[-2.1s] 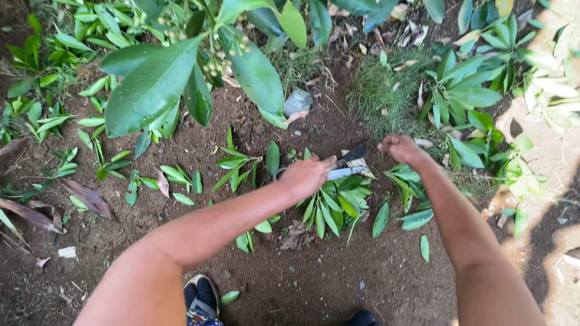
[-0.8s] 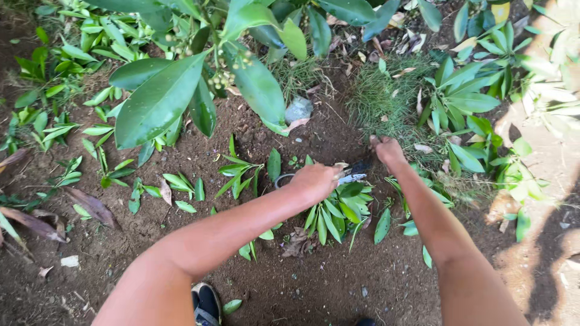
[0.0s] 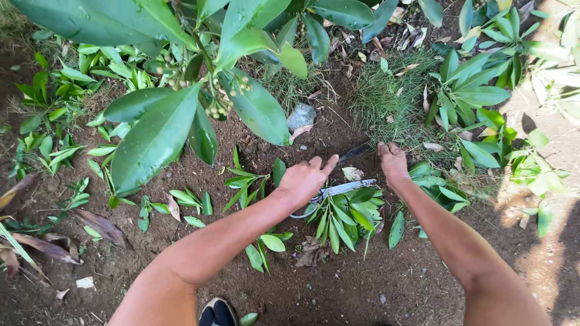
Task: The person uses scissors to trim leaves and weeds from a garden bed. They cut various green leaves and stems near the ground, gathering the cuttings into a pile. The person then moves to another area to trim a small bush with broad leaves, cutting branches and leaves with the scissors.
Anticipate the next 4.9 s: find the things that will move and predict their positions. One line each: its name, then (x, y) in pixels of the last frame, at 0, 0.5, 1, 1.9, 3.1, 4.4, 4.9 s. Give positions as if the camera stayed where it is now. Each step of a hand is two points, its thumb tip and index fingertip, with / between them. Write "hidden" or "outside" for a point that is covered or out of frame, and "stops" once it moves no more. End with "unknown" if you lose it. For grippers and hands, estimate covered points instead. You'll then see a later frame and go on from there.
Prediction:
hand trowel with dark metal blade: (344, 157) (341, 151) (343, 150) (370, 193) (390, 204) (422, 197) (414, 195)
clump of grass and green leaves: (390, 148) (390, 145) (426, 183) (430, 200) (532, 228) (548, 200) (548, 200)
left hand: (314, 178)/(334, 154) (309, 170)/(332, 150) (314, 168)/(333, 149) (355, 208)/(360, 194) (369, 215)/(375, 205) (406, 219)/(404, 198) (399, 215)/(398, 195)
right hand: (380, 143)/(380, 151) (378, 139)/(379, 149) (434, 176)/(439, 180) (416, 191)/(417, 185) (532, 203)/(524, 192) (476, 161)/(471, 141) (422, 160)/(439, 149)

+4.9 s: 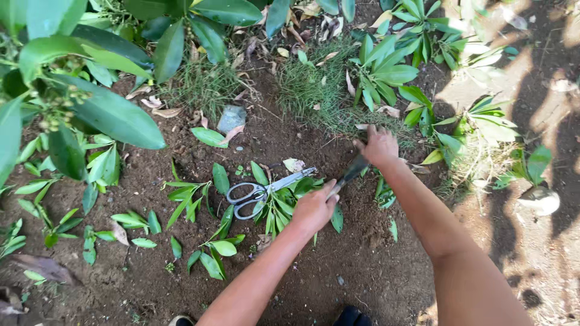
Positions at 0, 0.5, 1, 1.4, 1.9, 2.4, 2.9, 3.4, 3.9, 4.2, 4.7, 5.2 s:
hand trowel with dark metal blade: (347, 177) (332, 165) (312, 165) (308, 160) (291, 154) (290, 146) (294, 108) (241, 119) (125, 114) (130, 121) (138, 111) (139, 111)
metal scissors with gray handles: (267, 189) (267, 189) (267, 189) (267, 189) (267, 189) (267, 189) (267, 189) (267, 189) (217, 186) (210, 195) stops
tuft of dry grassy weeds: hidden hidden hidden hidden hidden hidden hidden hidden hidden (186, 88) (200, 75) (227, 84)
left hand: (336, 197)/(334, 179) (322, 188)/(319, 169) (308, 191)/(300, 175) (305, 188)/(297, 167) (280, 181)/(280, 156) (279, 169)/(283, 139) (282, 133)/(277, 114) (222, 139)/(225, 124) (106, 129)/(118, 119) (113, 136)/(127, 128) (132, 127)/(134, 111) (136, 132)/(143, 120)
right hand: (359, 142)/(373, 129) (364, 130)/(372, 129) (340, 127)/(346, 129) (331, 83)/(336, 97) (337, 82)/(335, 94) (368, 73)/(364, 80) (310, 169)/(302, 162) (301, 182)/(296, 168) (246, 160)/(239, 149) (189, 121)/(184, 101) (207, 85)/(211, 81) (225, 77)/(232, 77)

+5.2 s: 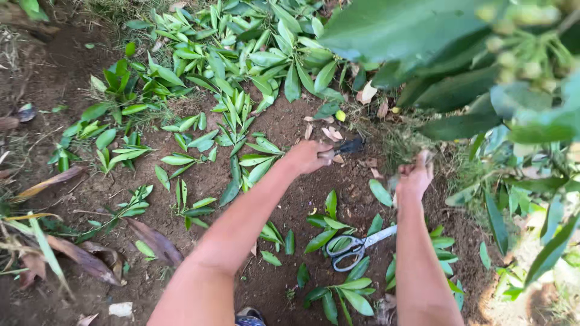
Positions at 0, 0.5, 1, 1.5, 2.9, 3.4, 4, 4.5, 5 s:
hand trowel with dark metal blade: (340, 149) (360, 161) (369, 164) (354, 157) (330, 152) (335, 146) (356, 158) (343, 157) (339, 148)
tuft of dry grassy weeds: (406, 152) (389, 137) (391, 134) (422, 156) (407, 155) (363, 114) (394, 145) (362, 136) (378, 127)
left hand: (331, 166)/(333, 156) (350, 169)/(347, 162) (361, 169)/(356, 171) (348, 166)/(345, 157) (319, 166)/(319, 156) (328, 157)/(322, 149) (318, 174)/(336, 154) (338, 165)/(336, 159) (327, 162)/(329, 149)
right hand: (416, 149)/(417, 149) (377, 146)/(385, 146) (391, 141)/(388, 143) (429, 139)/(434, 138) (407, 131)/(415, 133) (362, 128)/(362, 118) (393, 138)/(393, 136) (372, 147)/(363, 138) (375, 136)/(381, 130)

